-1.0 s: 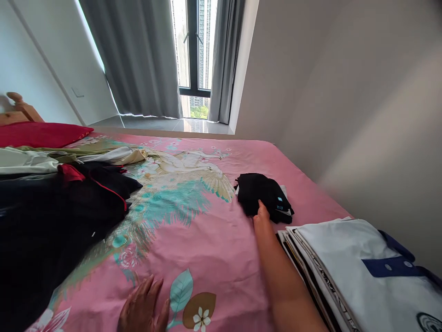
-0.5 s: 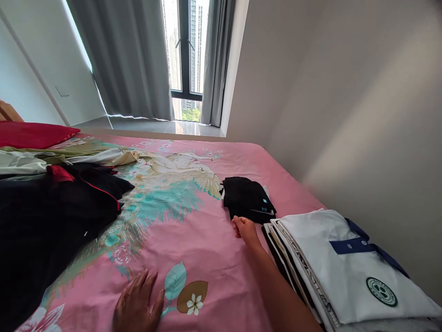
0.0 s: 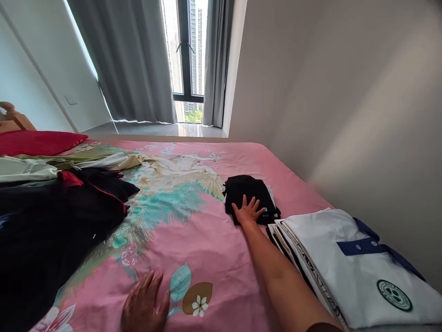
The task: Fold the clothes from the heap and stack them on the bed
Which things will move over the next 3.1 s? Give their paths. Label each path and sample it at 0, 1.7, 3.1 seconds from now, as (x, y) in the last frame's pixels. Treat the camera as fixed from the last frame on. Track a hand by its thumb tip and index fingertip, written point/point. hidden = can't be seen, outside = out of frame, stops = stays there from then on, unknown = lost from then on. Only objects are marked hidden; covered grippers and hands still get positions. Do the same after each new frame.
left hand: (163, 293)/(159, 274) (161, 315)/(156, 293) outside
right hand: (233, 204)/(245, 197) (198, 265)/(199, 248) (151, 331)/(159, 298)

